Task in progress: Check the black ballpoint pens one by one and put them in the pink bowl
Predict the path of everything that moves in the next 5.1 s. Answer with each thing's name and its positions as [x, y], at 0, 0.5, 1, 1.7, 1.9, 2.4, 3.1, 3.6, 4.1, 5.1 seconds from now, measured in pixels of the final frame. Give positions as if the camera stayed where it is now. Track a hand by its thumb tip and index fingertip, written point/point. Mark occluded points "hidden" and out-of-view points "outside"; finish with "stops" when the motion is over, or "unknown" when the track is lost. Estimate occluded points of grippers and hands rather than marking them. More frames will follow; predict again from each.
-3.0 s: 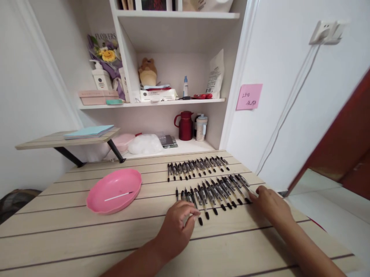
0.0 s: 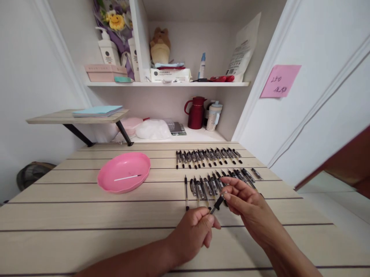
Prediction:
black ballpoint pen: [214, 208] [214, 207] [213, 207] [213, 204] [211, 202] [212, 203] [212, 207] [209, 198] [209, 197] [205, 195]
clear and black pen cap: [256, 174] [256, 174] [256, 174] [256, 174] [256, 174] [256, 174] [256, 174] [256, 169] [256, 162] [216, 175]
left hand: [212, 216]/[218, 230] [213, 216]/[219, 230] [212, 215]/[217, 229] [211, 213]/[216, 226] [210, 211]/[215, 224] [210, 212]/[214, 225] [209, 212]/[215, 230] [207, 206]/[211, 221] [206, 206]/[211, 219] [204, 203]/[208, 216]
right hand: [225, 193]/[221, 180] [224, 192]/[219, 192] [223, 194]/[219, 190] [222, 191]/[216, 187] [221, 191]/[215, 186] [219, 192]/[217, 190] [219, 193]/[215, 190] [249, 166]/[250, 166] [248, 164]/[252, 167] [214, 179]/[212, 174]

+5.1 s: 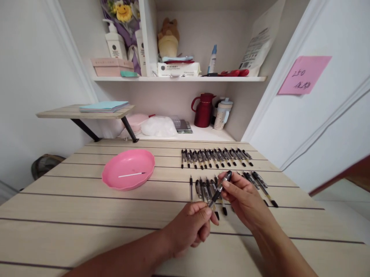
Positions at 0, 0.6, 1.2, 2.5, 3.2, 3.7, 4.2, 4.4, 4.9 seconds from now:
black ballpoint pen: [213, 200] [205, 197] [213, 203] [216, 203] [130, 167] [128, 173] stops
black ballpoint pen: [267, 194] [267, 194] [267, 194] [267, 194] [267, 194] [267, 194] [264, 190] [260, 179] [200, 202]
clear and black pen cap: [226, 178] [215, 185] [219, 190] [224, 190] [135, 163] stops
left hand: [211, 208]/[215, 222] [207, 204]/[211, 214] [210, 209]/[224, 215] [213, 209]/[216, 213] [126, 171]/[128, 170] [163, 173]/[166, 171] [204, 217]/[208, 222] [214, 211]/[215, 206] [201, 196]/[209, 204]
right hand: [223, 183]/[221, 177] [214, 188]/[210, 187] [224, 185]/[219, 185] [237, 192]/[217, 184] [231, 182]/[220, 181] [258, 173]/[258, 176] [266, 188]/[270, 195] [255, 182]/[257, 188] [257, 179]/[259, 181]

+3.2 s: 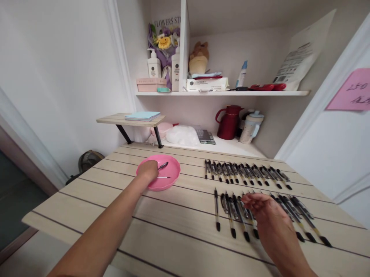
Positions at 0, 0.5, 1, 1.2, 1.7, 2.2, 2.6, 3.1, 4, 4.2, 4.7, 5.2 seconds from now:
black ballpoint pen: [314, 228] [314, 228] [312, 219] [308, 204] [232, 214] [240, 222] [243, 220] [242, 219] [246, 222] [247, 222] [247, 225] [245, 225]
left hand: [155, 172]/[157, 172] [193, 178]/[194, 177] [237, 230]/[241, 236] [248, 226]/[248, 223] [232, 209]/[240, 219] [244, 232]/[250, 249] [245, 232]/[251, 246] [243, 232]/[251, 247] [245, 239]/[250, 249] [245, 238]/[251, 250] [246, 241]/[252, 255] [246, 240]/[250, 255]
right hand: [267, 200]/[254, 197] [303, 197]/[302, 201] [315, 219]/[321, 228] [299, 207]/[301, 215] [301, 204]/[304, 206] [324, 218]/[321, 210] [268, 197]/[264, 194] [255, 203]/[250, 198] [259, 213]/[251, 210] [261, 211]/[253, 208] [264, 218]/[249, 209] [256, 215]/[250, 212]

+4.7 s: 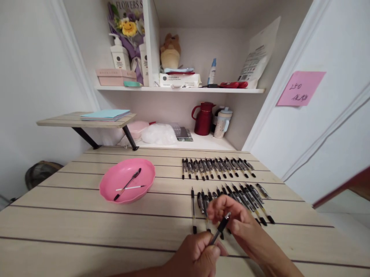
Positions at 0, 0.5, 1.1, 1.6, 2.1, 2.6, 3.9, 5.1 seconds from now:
black ballpoint pen: [219, 232] [217, 231] [216, 227] [215, 226] [216, 227] [214, 224] [209, 220] [124, 175]
clear and black pen cap: [262, 190] [262, 190] [262, 190] [265, 186] [267, 183] [231, 190] [220, 204] [130, 170]
left hand: [219, 247]/[225, 258] [218, 246]/[224, 258] [218, 244]/[225, 253] [215, 241]/[223, 253] [216, 243]/[223, 254] [213, 239]/[222, 250] [209, 230]/[219, 226] [125, 184]/[124, 184]
right hand: [233, 222]/[220, 212] [227, 218]/[221, 214] [226, 217]/[219, 210] [246, 179]/[243, 179] [265, 181]/[264, 182] [231, 190]/[228, 182] [215, 209]/[214, 206] [285, 214]/[283, 214]

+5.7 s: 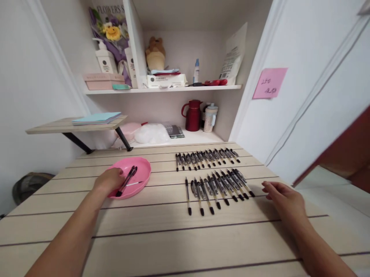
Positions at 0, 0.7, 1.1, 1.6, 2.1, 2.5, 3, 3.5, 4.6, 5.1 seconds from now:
black ballpoint pen: [246, 185] [243, 184] [200, 191] [203, 198] [206, 197] [207, 198] stops
left hand: [125, 177]/[123, 176] [192, 199]/[195, 200] [208, 188]/[211, 194] [209, 208]/[214, 218] [206, 203]/[210, 215] [206, 204]/[211, 216] stops
right hand: [264, 183]/[262, 186] [251, 186]/[252, 192] [220, 201]/[221, 207] [246, 181]/[246, 175] [221, 172]/[220, 170] [215, 176]/[214, 173] [212, 181]/[209, 175] [212, 183]/[207, 178] [215, 184]/[210, 184] [213, 186]/[212, 186]

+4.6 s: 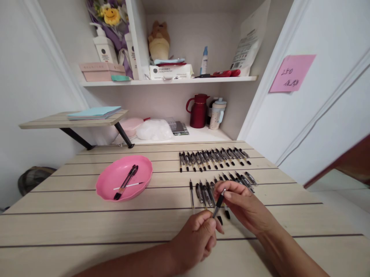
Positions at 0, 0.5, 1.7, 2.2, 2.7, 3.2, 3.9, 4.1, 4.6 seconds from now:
black ballpoint pen: [218, 206] [217, 206] [216, 206] [216, 205] [215, 202] [213, 205] [209, 204] [208, 199] [123, 174]
clear and black pen cap: [251, 178] [251, 178] [251, 178] [251, 166] [225, 173] [220, 184] [215, 188] [215, 182] [131, 166]
left hand: [216, 218]/[220, 233] [215, 218]/[220, 232] [213, 216]/[218, 229] [213, 216]/[218, 229] [213, 215]/[217, 227] [212, 215]/[217, 227] [210, 210]/[214, 220] [206, 206]/[210, 213] [125, 178]/[124, 182]
right hand: [225, 193]/[219, 191] [223, 195]/[221, 193] [227, 178]/[219, 177] [247, 171]/[248, 170] [224, 173]/[224, 171] [219, 188]/[215, 182] [212, 192]/[210, 189] [223, 182]/[215, 175] [266, 181]/[263, 182]

